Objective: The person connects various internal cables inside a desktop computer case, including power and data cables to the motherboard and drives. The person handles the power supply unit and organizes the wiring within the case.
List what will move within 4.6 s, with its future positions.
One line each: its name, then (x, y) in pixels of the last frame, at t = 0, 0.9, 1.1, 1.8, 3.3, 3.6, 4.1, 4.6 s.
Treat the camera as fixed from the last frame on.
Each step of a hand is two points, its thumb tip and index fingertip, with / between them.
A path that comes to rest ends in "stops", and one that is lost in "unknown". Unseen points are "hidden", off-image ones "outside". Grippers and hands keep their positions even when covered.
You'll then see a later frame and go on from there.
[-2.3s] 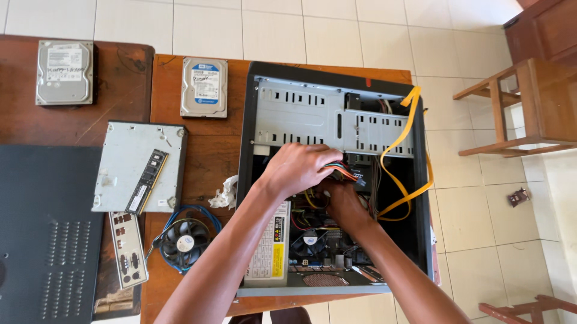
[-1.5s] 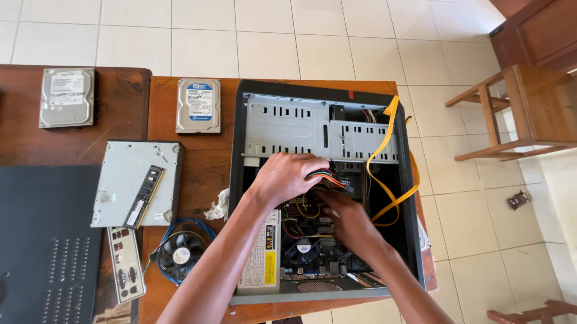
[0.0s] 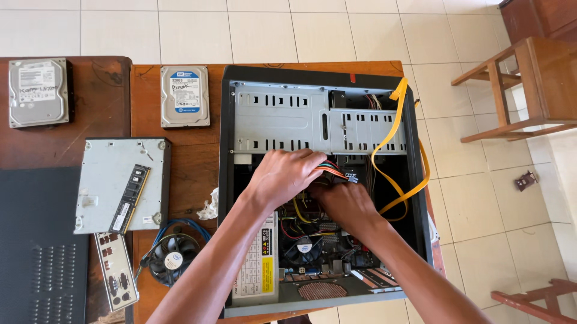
bundle of multicolored power cables: (332, 171) (329, 174) (331, 177) (332, 179) (315, 194) (312, 186) (324, 181) (308, 176)
crumpled white tissue: hidden (377, 217) (370, 205) (373, 222) hidden hidden hidden (365, 208)
left hand: (321, 168)/(321, 164) (325, 174)/(327, 162) (323, 174)/(328, 163) (328, 178)/(327, 164) (296, 194)/(312, 184) (301, 192)/(300, 180) (305, 199)/(311, 197) (288, 201)/(293, 197)
right hand: (321, 196)/(315, 192) (377, 212)/(359, 206) (349, 197)/(355, 179) (343, 202)/(353, 198) (336, 206)/(330, 204) (306, 205)/(306, 219) (371, 172)/(364, 177) (392, 179)/(363, 172)

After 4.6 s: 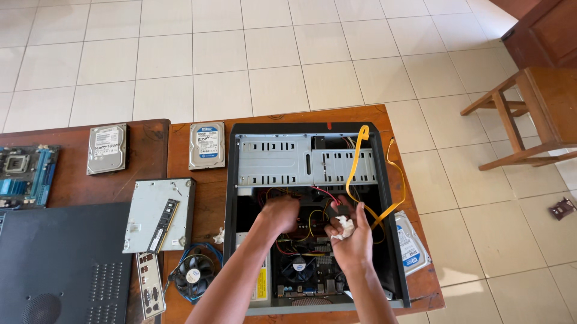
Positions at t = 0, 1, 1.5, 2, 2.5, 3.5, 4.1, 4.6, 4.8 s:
bundle of multicolored power cables: (302, 203) (305, 211) (302, 212) (297, 215) (298, 217) (294, 215) (290, 214) (282, 208) (284, 211)
crumpled white tissue: (343, 228) (354, 268) (378, 262) hidden hidden (320, 214) (312, 219) hidden hidden
left hand: (285, 224)/(290, 221) (282, 218)/(294, 218) (290, 219)/(293, 219) (282, 216)/(299, 216) (287, 222)/(287, 225) (300, 240)/(301, 230) (298, 235)/(296, 229) (314, 242)/(311, 223) (329, 250)/(327, 234)
right hand: (363, 203)/(340, 198) (353, 238)/(344, 234) (366, 248)/(359, 244) (350, 249)/(345, 241) (307, 219)/(300, 214) (306, 222)/(307, 221) (299, 226)/(299, 219) (305, 212)/(301, 219) (310, 225)/(310, 228)

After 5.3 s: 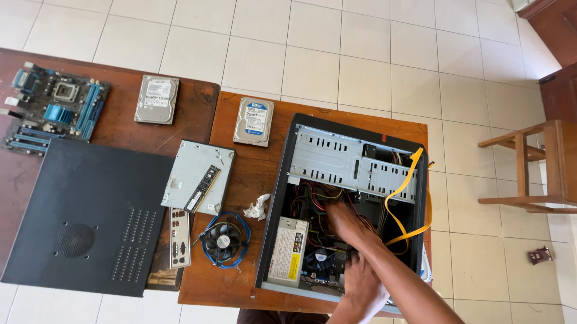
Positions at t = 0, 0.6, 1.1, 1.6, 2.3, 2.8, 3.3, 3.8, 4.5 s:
right hand: (337, 219)/(328, 222) (338, 222)/(331, 219) (325, 223)/(325, 210) (336, 220)/(330, 217) (337, 224)/(331, 220) (339, 224)/(329, 218) (338, 225)/(327, 212) (336, 224)/(323, 213) (333, 224)/(325, 213)

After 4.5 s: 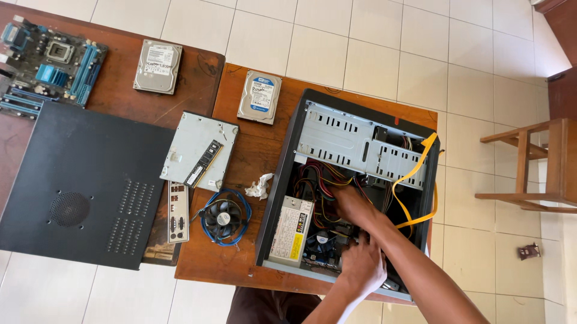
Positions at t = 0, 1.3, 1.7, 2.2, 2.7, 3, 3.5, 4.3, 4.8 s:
bundle of multicolored power cables: (321, 182) (329, 186) (346, 191) (335, 195) (340, 196) (341, 196) (351, 195) (358, 198) (363, 200)
crumpled white tissue: hidden hidden (410, 238) (402, 253) (372, 236) (379, 238) (392, 242) (396, 237) (399, 246)
left hand: (382, 259)/(373, 235) (331, 217)/(345, 203) (326, 189)/(337, 183) (326, 198)/(321, 191) (329, 191)/(316, 185) (325, 186)/(312, 190) (350, 227)/(354, 228) (364, 241)/(364, 228) (373, 250)/(378, 229)
right hand: (336, 207)/(328, 196) (340, 208)/(335, 199) (393, 228)/(385, 219) (392, 239)/(384, 232) (357, 230)/(356, 223) (359, 226)/(357, 229) (384, 228)/(380, 218) (382, 230)/(379, 211) (383, 243)/(382, 226)

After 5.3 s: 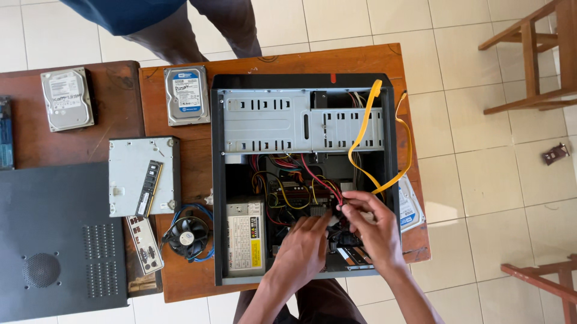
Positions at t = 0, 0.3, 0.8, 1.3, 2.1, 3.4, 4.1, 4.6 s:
bundle of multicolored power cables: (305, 176) (298, 174) (311, 174) (303, 188) (309, 193) (307, 197) (311, 202) (304, 204)
crumpled white tissue: (366, 217) (363, 224) (367, 227) (368, 227) (369, 226) (373, 226) (375, 228) (373, 232)
left hand: (323, 235)/(328, 206) (313, 230)/(326, 223) (302, 166)/(302, 166) (302, 201)/(301, 194) (300, 227)/(306, 204) (288, 216)/(294, 204) (282, 214)/(293, 207) (274, 206)/(287, 214)
right hand: (341, 211)/(342, 195) (347, 220)/(341, 197) (349, 219)/(346, 204) (354, 213)/(349, 203) (350, 217)/(346, 208) (359, 218)/(349, 203) (357, 216)/(350, 206) (356, 219)/(348, 208)

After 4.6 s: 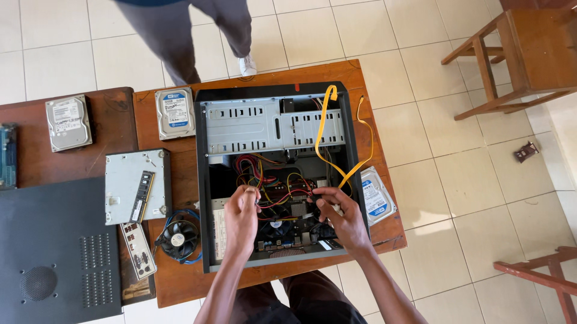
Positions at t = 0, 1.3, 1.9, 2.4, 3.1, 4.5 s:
bundle of multicolored power cables: (276, 189) (279, 172) (284, 171) (281, 174) (280, 172) (298, 185)
crumpled white tissue: (336, 209) (335, 177) (335, 181) (335, 179) (336, 174) hidden
left hand: (250, 193)/(262, 198) (250, 171)/(252, 164) (256, 172)/(256, 165) (255, 172)/(261, 166) (257, 176)/(260, 170) (291, 183)/(301, 171)
right hand: (321, 199)/(314, 191) (319, 174)/(309, 165) (319, 179)/(312, 167) (318, 175)/(309, 165) (319, 172)/(313, 162) (325, 205)/(332, 202)

